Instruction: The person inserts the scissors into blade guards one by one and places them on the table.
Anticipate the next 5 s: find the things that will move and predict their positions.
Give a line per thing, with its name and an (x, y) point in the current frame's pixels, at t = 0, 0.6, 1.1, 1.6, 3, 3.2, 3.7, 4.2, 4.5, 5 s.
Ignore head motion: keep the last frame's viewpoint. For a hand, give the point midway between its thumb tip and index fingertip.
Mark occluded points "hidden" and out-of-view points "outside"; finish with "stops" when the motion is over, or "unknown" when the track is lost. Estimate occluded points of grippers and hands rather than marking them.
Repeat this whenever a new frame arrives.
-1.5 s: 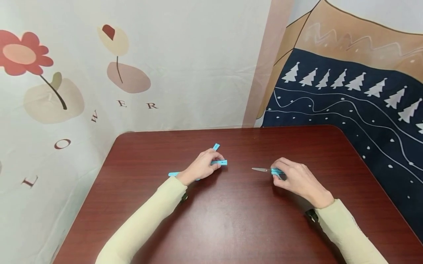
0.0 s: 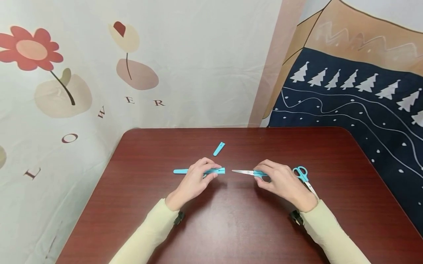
blue-handled scissors: (253, 173) (247, 174) (244, 175) (243, 175) (241, 177) stops
blue blade guard: (217, 171) (215, 174) (215, 176) (216, 176) (221, 177) stops
left hand: (213, 172) (212, 176) (211, 177) (212, 178) (217, 179) (218, 179) stops
right hand: (250, 175) (245, 177) (242, 178) (241, 178) (238, 180) (238, 180) stops

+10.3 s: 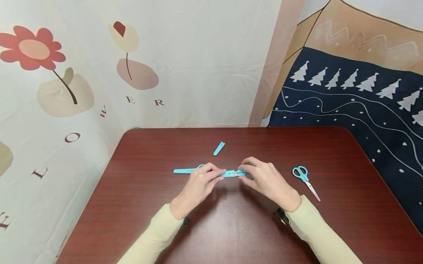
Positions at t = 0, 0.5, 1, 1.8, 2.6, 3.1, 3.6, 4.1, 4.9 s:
blue-handled scissors: (239, 173) (238, 174) (237, 174) (236, 175) (233, 182) (225, 178) (206, 180) (191, 181) (193, 187)
blue blade guard: (227, 174) (228, 175) (228, 175) (227, 175) (221, 183) (214, 178) (196, 179) (182, 182) (182, 187)
left hand: (219, 177) (219, 178) (222, 177) (220, 178) (221, 185) (209, 180) (191, 181) (176, 184) (179, 189)
right hand: (234, 176) (233, 177) (233, 177) (231, 176) (230, 185) (228, 179) (239, 177) (252, 175) (253, 174)

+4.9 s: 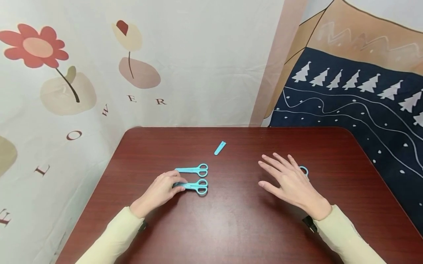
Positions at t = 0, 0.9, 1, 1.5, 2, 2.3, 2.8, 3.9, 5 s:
blue-handled scissors: (305, 172) (305, 172) (305, 172) (305, 172) (305, 172) (305, 172) (305, 172) (311, 180) (315, 180)
left hand: (180, 188) (180, 189) (181, 188) (180, 180) (185, 174) (187, 172) (192, 176) (195, 173) (217, 143)
right hand: (254, 174) (254, 174) (254, 175) (262, 177) (282, 177) (290, 175) (304, 174) (300, 183) (301, 182)

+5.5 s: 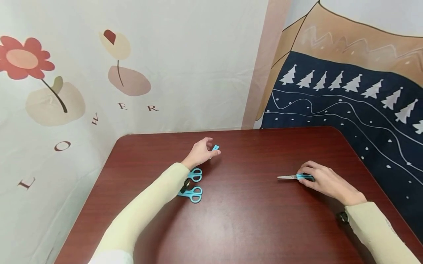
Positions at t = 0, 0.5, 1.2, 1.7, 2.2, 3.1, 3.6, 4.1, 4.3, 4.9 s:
blue-handled scissors: (297, 178) (296, 177) (295, 176) (294, 176) (287, 175) (267, 172) (257, 172) (247, 172) (243, 173) (239, 176)
blue blade guard: (215, 150) (214, 151) (217, 154) (218, 156) (217, 156) (211, 159) (208, 166) (209, 171) (209, 171) (211, 175)
left hand: (210, 145) (210, 150) (213, 156) (214, 158) (212, 157) (209, 161) (207, 168) (208, 173) (208, 173) (210, 177)

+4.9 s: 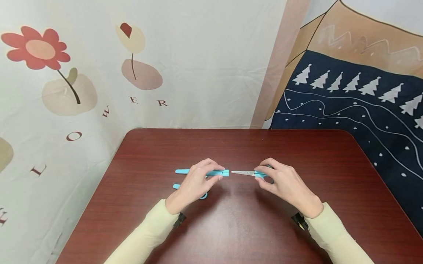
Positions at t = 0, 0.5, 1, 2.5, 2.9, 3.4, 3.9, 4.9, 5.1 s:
blue-handled scissors: (254, 174) (251, 175) (249, 175) (243, 178) (241, 178) stops
left hand: (217, 175) (218, 176) (219, 178) (222, 180) stops
right hand: (252, 177) (249, 179) (246, 179) (239, 181) (237, 182) stops

